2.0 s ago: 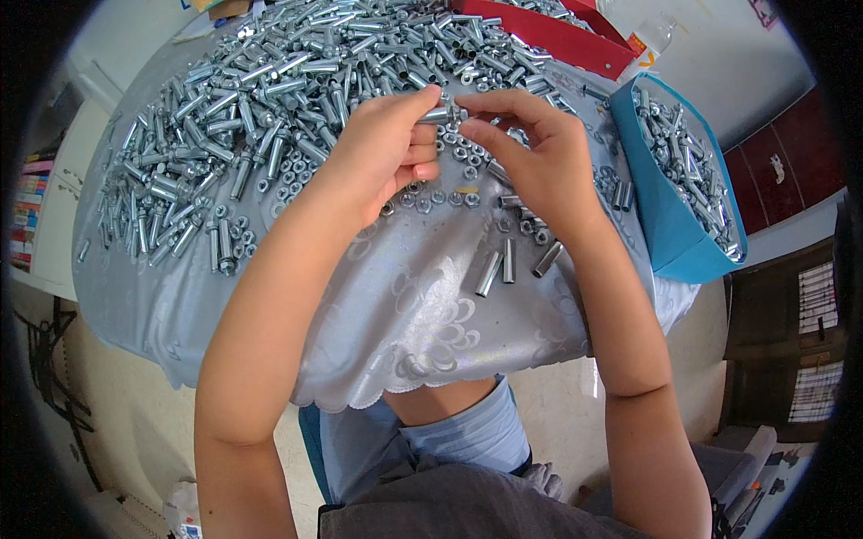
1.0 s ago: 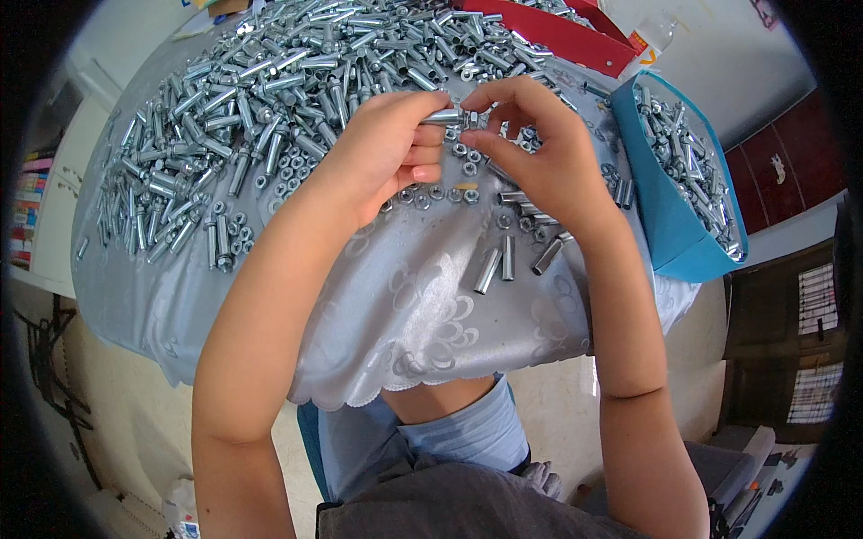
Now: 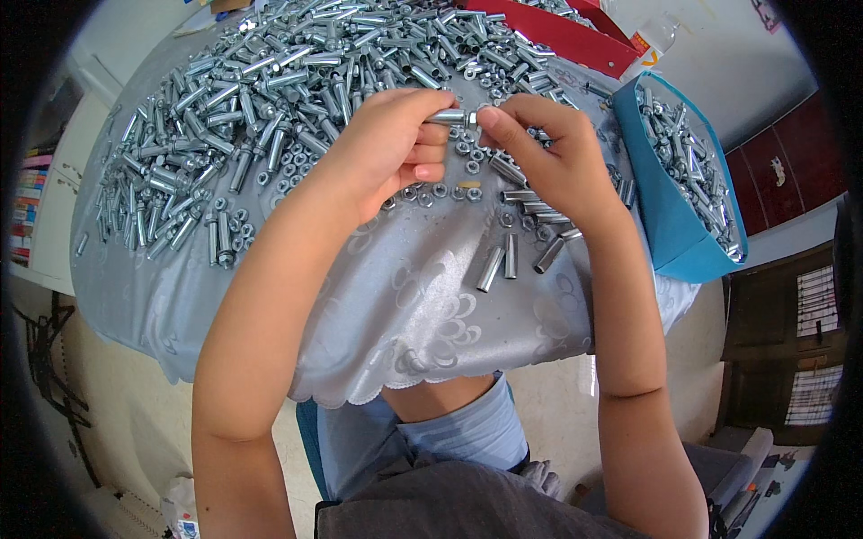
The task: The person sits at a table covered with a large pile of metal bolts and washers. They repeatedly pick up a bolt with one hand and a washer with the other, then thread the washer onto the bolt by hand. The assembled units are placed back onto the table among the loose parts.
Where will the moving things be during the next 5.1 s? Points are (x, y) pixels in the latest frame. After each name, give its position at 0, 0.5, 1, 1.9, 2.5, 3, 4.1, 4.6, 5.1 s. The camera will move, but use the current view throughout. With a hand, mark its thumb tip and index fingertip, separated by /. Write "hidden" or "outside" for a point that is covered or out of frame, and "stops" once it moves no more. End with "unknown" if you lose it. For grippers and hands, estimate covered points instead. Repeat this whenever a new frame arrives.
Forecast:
silver sleeve anchor bolt: (449, 117) (457, 120) (470, 247) hidden hidden hidden hidden hidden hidden
silver threaded bolt: hidden hidden hidden hidden hidden hidden (462, 91) (479, 114) (475, 101)
silver metal bolt sleeve: hidden hidden hidden hidden hidden (464, 69) (543, 84) (505, 87) (510, 82)
left hand: (453, 93)/(444, 116) (457, 85)/(457, 105) (488, 274)/(487, 254) (425, 108)/(424, 100) (418, 111)/(419, 102) (426, 111)/(428, 98) (465, 109)/(454, 109) (474, 125)/(462, 127) (471, 113)/(461, 123)
right hand: (481, 149)/(486, 115) (475, 126)/(481, 133) (544, 64)/(523, 100) (500, 177)/(507, 157) (531, 112)/(533, 97) (473, 79)/(463, 68) (560, 57)/(518, 54) (511, 67)/(492, 66) (513, 70)/(499, 67)

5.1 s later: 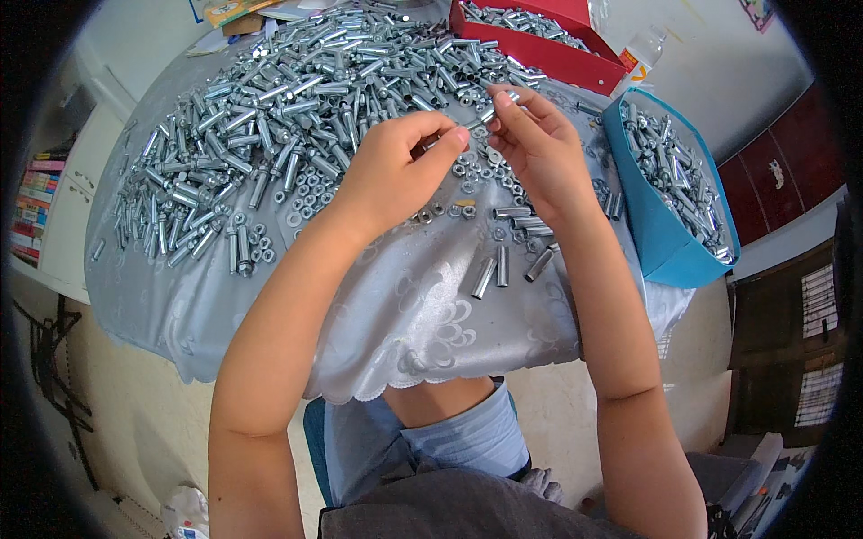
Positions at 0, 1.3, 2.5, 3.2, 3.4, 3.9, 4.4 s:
silver metal bolt sleeve: (498, 108) (463, 141) (417, 119) (389, 117) (397, 120) (412, 125) (427, 130)
left hand: (463, 137)/(455, 147) (452, 100)/(438, 137) (465, 102)/(458, 130) (443, 92)/(437, 122) (449, 97)/(441, 128) (454, 114)/(438, 138) (442, 110)/(417, 133)
right hand: (500, 96)/(488, 94) (444, 152)/(443, 139) (471, 116)/(469, 116) (483, 158)/(481, 144) (482, 155)/(484, 146) (473, 124)/(463, 133) (456, 135)/(458, 129)

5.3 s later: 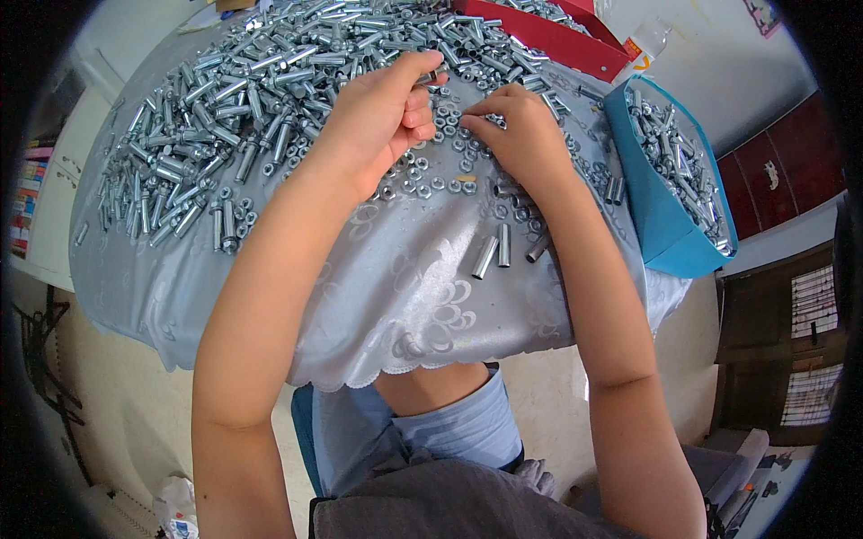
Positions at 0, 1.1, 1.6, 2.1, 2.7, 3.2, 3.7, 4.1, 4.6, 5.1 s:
silver metal bolt sleeve: (423, 81) (436, 103) (436, 104) (443, 108) (446, 107) (440, 101) (440, 104) (440, 101) (436, 98) (433, 93)
silver hex nut: hidden hidden hidden hidden hidden hidden (480, 91) (462, 96) (460, 98) (470, 94)
left hand: (437, 53)/(441, 83) (449, 84)/(432, 104) (451, 83)/(436, 107) (462, 79)/(454, 109) (466, 91)/(452, 112) (457, 86)/(443, 106) (457, 89)/(445, 107) (456, 78)/(441, 104) (440, 72)/(412, 118) (431, 63)/(403, 111)
right hand: (471, 122)/(474, 113) (463, 95)/(459, 111) (460, 100)/(464, 99) (465, 105)/(467, 93) (489, 157)/(493, 144) (495, 143)/(493, 128) (487, 108)/(492, 91) (468, 108)/(469, 92) (467, 112)/(467, 88) (472, 105)/(480, 105)

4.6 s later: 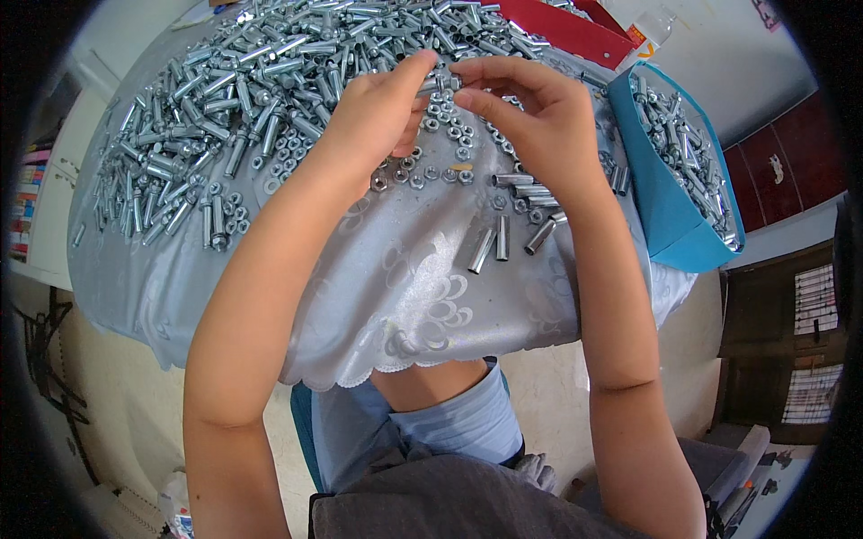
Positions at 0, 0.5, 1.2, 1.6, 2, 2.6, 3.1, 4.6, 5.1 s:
silver metal bolt sleeve: (429, 85) (426, 80) (411, 68) (427, 78) (428, 78) (433, 86) (435, 87) (446, 98) (452, 97)
silver hex nut: hidden hidden (440, 112) (456, 70) (453, 75) (458, 84) (461, 83) (475, 95) hidden
left hand: (434, 58)/(404, 106) (423, 48)/(395, 99) (411, 43)/(387, 92) (426, 53)/(396, 102) (426, 58)/(398, 103) (436, 62)/(409, 106) (437, 61)/(410, 105) (448, 66)/(418, 113) (444, 66)/(426, 127)
right hand: (462, 98)/(461, 74) (467, 91)/(477, 92) (449, 122)/(449, 104) (462, 80)/(457, 62) (459, 86)/(456, 71) (462, 95)/(461, 85) (462, 116)/(467, 91) (470, 124)/(475, 89) (464, 101)/(473, 102)

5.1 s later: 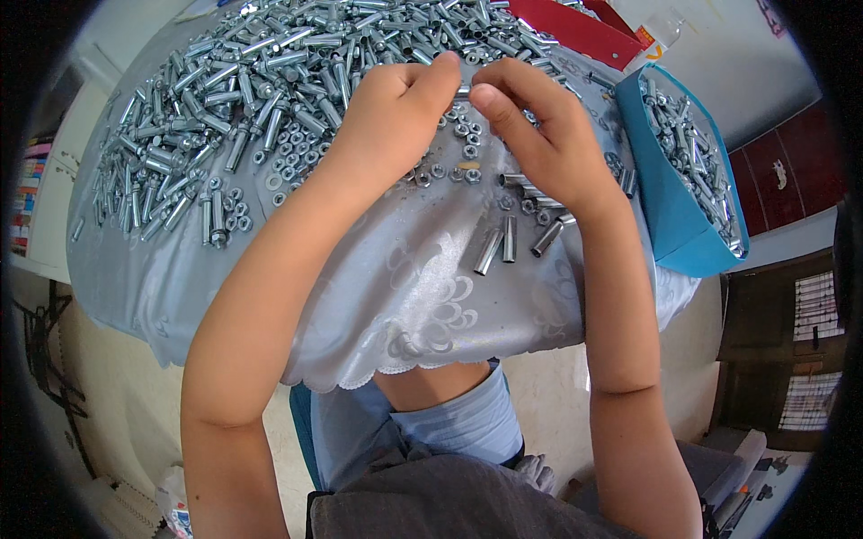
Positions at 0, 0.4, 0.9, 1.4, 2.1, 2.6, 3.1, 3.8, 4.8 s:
silver metal bolt sleeve: (461, 93) (472, 92) outside hidden hidden hidden hidden hidden hidden
silver metal bolt sleeve: hidden hidden hidden hidden hidden (561, 74) (538, 83) stops
left hand: (454, 61)/(433, 123) (471, 78)/(435, 118) outside/(371, 21) (429, 61)/(419, 57) (413, 65)/(404, 65) (396, 32)/(433, 24) (435, 43)/(416, 22) (440, 64)/(446, 3) (470, 130)/(465, 43)
right hand: (475, 98)/(483, 99) (494, 62)/(478, 108) (511, 59)/(514, 85) (525, 89)/(534, 93) (518, 125)/(522, 118) (578, 54)/(561, 56) (540, 56)/(527, 57) (541, 50)/(522, 55) (544, 61)/(534, 63)

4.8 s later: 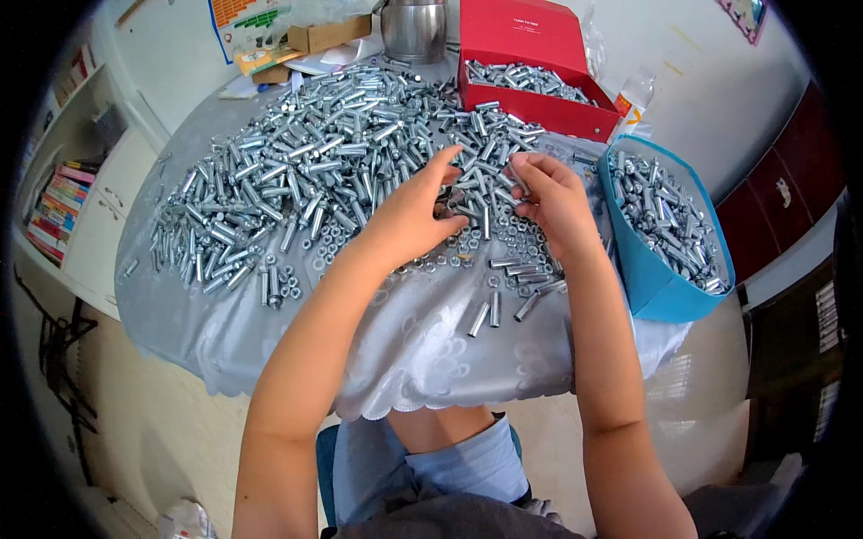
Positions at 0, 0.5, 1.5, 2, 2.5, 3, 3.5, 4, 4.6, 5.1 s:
silver metal bolt sleeve: (519, 181) (500, 179) (494, 184) (485, 185) (483, 185) (495, 190) (469, 180) hidden hidden hidden
silver threaded bolt: hidden hidden hidden (459, 176) (463, 182) (479, 186) hidden hidden hidden hidden
left hand: (465, 224)/(458, 153) (456, 224)/(458, 207) (448, 204)/(446, 193) (462, 182)/(460, 175) (469, 185)/(466, 174) (476, 183)/(475, 183) (472, 168)/(454, 200) (416, 135)/(397, 175) (424, 140)/(402, 180) (427, 139)/(406, 181)
right hand: (517, 161)/(512, 163) (496, 187)/(496, 169) (489, 195)/(490, 176) (483, 199)/(488, 175) (483, 198)/(484, 174) (479, 196)/(489, 152) (481, 184)/(485, 176) (524, 205)/(521, 190) (505, 212)/(504, 191) (503, 209)/(503, 198)

